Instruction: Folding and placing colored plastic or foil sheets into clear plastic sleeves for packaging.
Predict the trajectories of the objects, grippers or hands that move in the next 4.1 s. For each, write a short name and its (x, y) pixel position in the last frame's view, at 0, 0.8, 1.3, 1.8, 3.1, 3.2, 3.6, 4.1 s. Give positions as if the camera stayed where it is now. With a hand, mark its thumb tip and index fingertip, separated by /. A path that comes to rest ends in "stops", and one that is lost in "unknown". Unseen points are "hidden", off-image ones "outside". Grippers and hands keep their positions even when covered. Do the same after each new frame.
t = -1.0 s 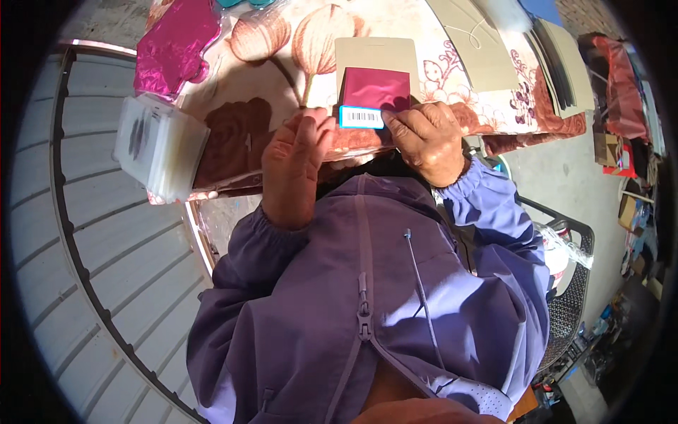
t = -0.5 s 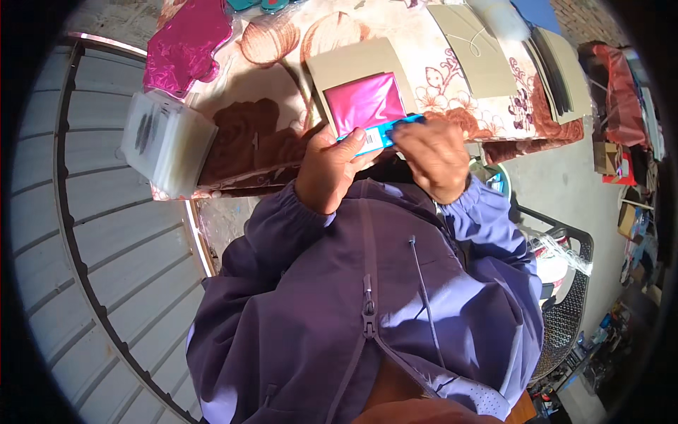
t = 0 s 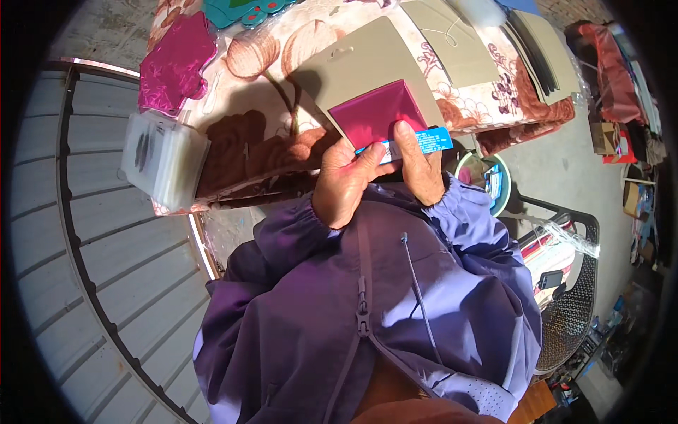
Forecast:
cardboard backing card with folded pink foil and blue barcode label: (371, 98) (439, 157) (474, 157) (479, 103) (457, 97) (457, 94) (463, 85) (465, 82)
small white ribbon bundle: hidden hidden hidden hidden outside outside outside (315, 78)
left hand: (376, 139)/(383, 121) (400, 138)/(410, 139) (439, 149)/(429, 155) (418, 79)/(425, 72) unknown
right hand: (393, 129)/(388, 124) (463, 167)/(453, 140) (497, 160)/(480, 132) (508, 119)/(496, 103) (485, 110)/(476, 97) (486, 108)/(478, 97) (493, 98)/(487, 92) (494, 95)/(487, 95)

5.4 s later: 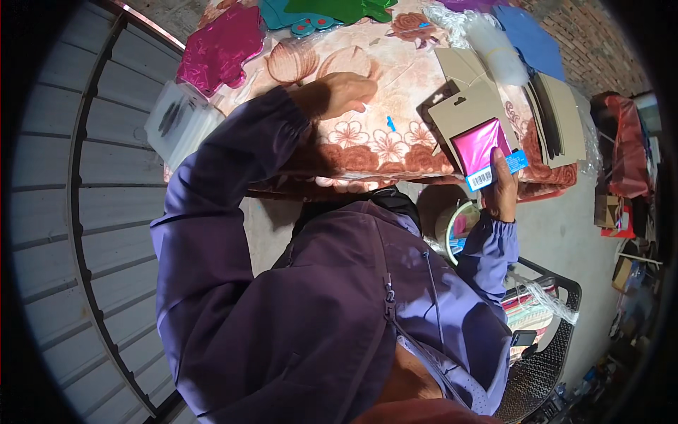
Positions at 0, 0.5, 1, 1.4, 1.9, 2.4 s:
small white ribbon bundle: hidden hidden hidden (351, 102) (333, 102) (344, 102)
left hand: (355, 114)/(362, 102) (352, 106)/(349, 96) (347, 119)/(347, 105) (348, 102)/(355, 90) (337, 121)/(345, 112) (343, 102)/(346, 97)

